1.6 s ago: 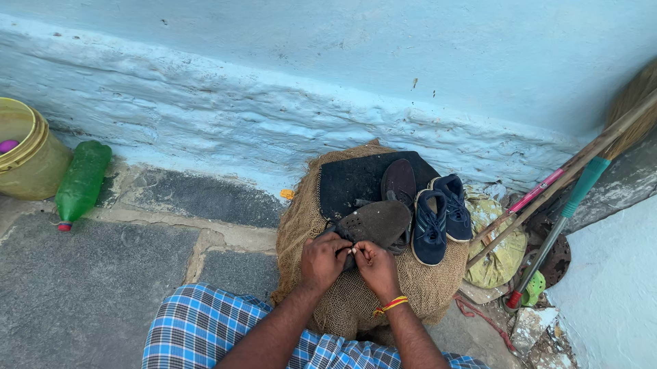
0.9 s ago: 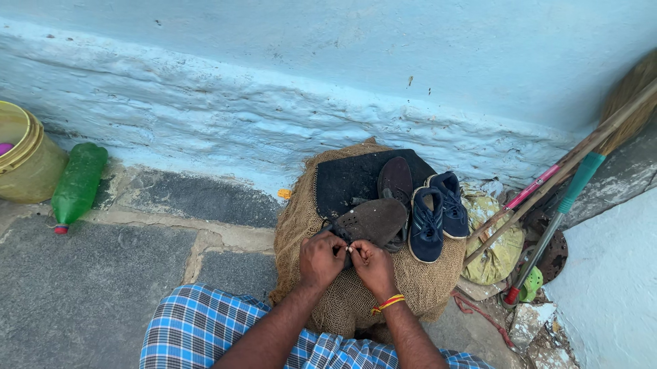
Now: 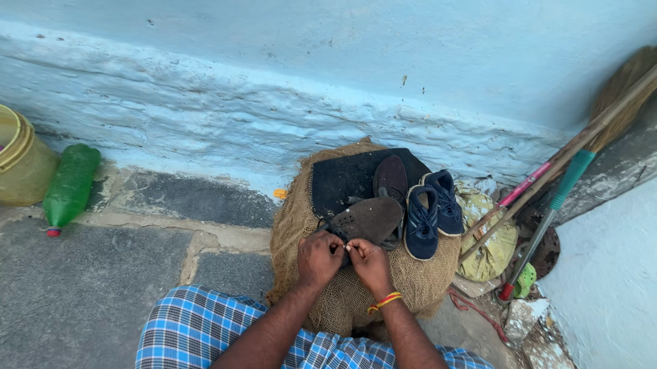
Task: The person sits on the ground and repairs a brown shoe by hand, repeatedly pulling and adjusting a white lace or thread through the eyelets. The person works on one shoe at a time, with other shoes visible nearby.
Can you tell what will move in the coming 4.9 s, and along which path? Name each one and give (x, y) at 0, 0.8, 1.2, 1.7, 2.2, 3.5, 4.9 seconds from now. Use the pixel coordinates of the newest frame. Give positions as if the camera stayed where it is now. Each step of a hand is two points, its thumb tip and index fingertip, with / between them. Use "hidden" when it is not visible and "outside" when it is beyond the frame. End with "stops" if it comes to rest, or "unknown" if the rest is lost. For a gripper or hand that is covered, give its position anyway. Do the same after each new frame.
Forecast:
brown shoe: (360, 224) (364, 224) (367, 216) (371, 214) (365, 226) (374, 225) (374, 225)
dark shoelace: (344, 247) (347, 246) (347, 239) (345, 239) (352, 240) (346, 237) (337, 232)
left hand: (340, 248)/(339, 246) (340, 246)/(341, 246) (341, 244)/(341, 238) (336, 244)/(337, 237) (335, 249)/(336, 245) (344, 240)/(345, 227) (330, 226)/(332, 220)
right hand: (350, 249)/(350, 246) (352, 248)/(352, 245) (353, 240)/(358, 239) (353, 241)/(353, 242) (366, 235)/(362, 237) (346, 243)/(345, 242) (338, 250)/(341, 231)

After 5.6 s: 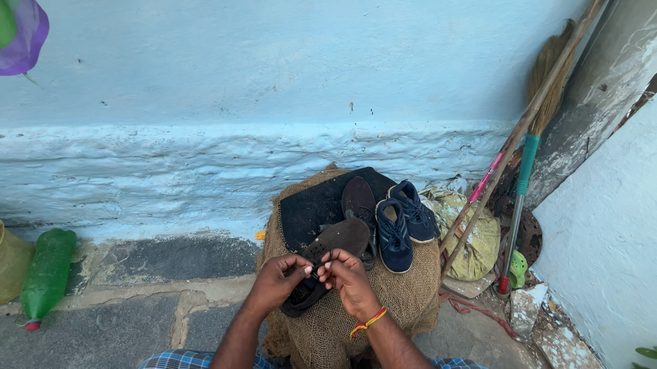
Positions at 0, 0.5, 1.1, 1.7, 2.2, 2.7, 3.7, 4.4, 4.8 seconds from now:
dark shoelace: (315, 269) (321, 269) (329, 257) (317, 264) (325, 263) (318, 262) (321, 266) stops
left hand: (309, 269)/(313, 268) (314, 273)/(312, 272) (304, 269)/(305, 268) (300, 266)/(300, 261) (318, 266)/(319, 262) (316, 260)/(317, 255) (318, 267)/(319, 262) (321, 275)/(319, 262) (317, 264)/(316, 271)
right hand: (328, 262)/(325, 260) (330, 263)/(329, 264) (361, 240)/(358, 243) (334, 263)/(333, 266) (331, 262)/(326, 259) (321, 261)/(319, 259) (325, 267)/(323, 261) stops

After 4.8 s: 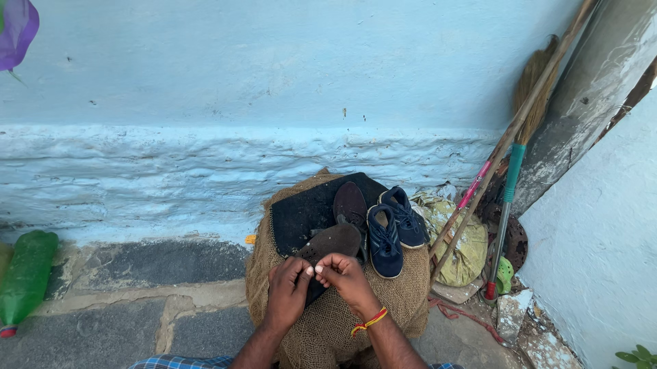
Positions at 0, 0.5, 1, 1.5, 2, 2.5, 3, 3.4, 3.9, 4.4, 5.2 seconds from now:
left hand: (309, 268)/(308, 275) (304, 260)/(304, 282) (309, 260)/(305, 286) (319, 280)/(314, 260) (309, 273)/(311, 268) (313, 267)/(313, 286) (316, 274)/(315, 288) (321, 290)/(316, 262) (312, 276)/(313, 281) (313, 276)/(315, 270) (308, 276)/(307, 279)
right hand: (318, 268)/(317, 270) (315, 270)/(314, 267) (319, 268)/(321, 268) (318, 267)/(319, 270) (320, 265)/(317, 271) (322, 275)/(322, 278) (321, 280)/(322, 284) (323, 276)/(323, 282) (322, 272)/(322, 280) (321, 275)/(321, 282) (317, 285)/(318, 286)

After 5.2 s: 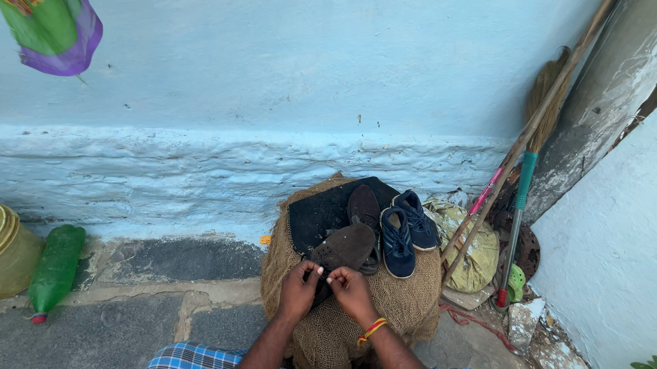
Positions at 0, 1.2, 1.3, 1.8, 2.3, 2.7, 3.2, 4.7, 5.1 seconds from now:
left hand: (320, 270)/(319, 273) (314, 273)/(311, 276) (315, 275)/(313, 277) (318, 279)/(318, 276) (319, 284)/(318, 280) (318, 285)/(316, 280) (322, 281)/(318, 279) (319, 276)/(321, 279) (318, 275)/(320, 279)

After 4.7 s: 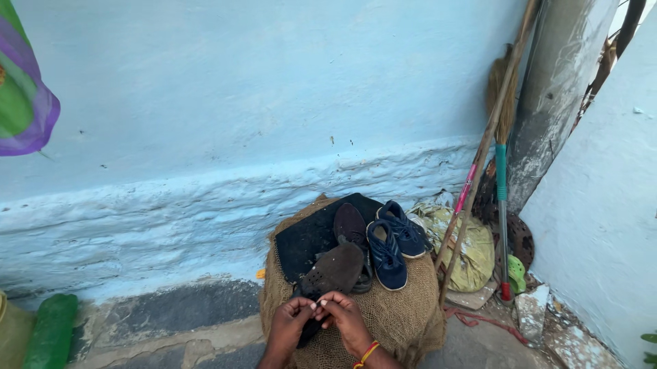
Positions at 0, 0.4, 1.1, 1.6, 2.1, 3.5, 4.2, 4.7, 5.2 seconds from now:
left hand: (313, 306)/(315, 309) (312, 306)/(314, 310) (319, 311)/(319, 303) (316, 307)/(317, 302) stops

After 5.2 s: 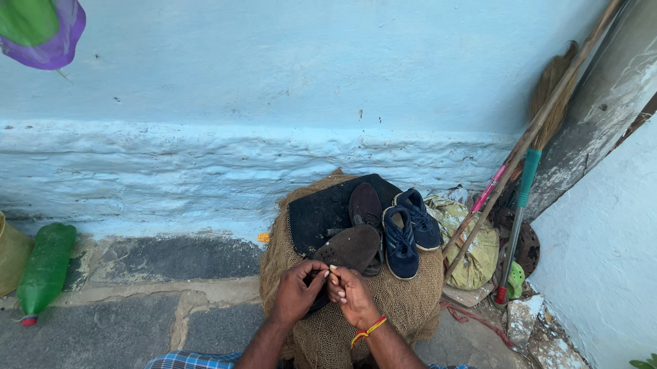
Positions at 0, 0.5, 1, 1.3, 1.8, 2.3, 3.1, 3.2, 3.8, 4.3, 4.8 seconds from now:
left hand: (326, 272)/(327, 269) (326, 272)/(328, 270) (327, 276)/(330, 270) (327, 278)/(329, 272) (327, 277)/(327, 272) (319, 279)/(318, 273) (321, 279)/(321, 274) (323, 281)/(323, 277) (326, 286)/(326, 281) stops
right hand: (335, 266)/(338, 284) (337, 277)/(333, 261) (334, 271)/(332, 271) (335, 271)/(333, 276) (337, 267)/(335, 276) (332, 283)/(335, 276) (335, 277)/(335, 277) stops

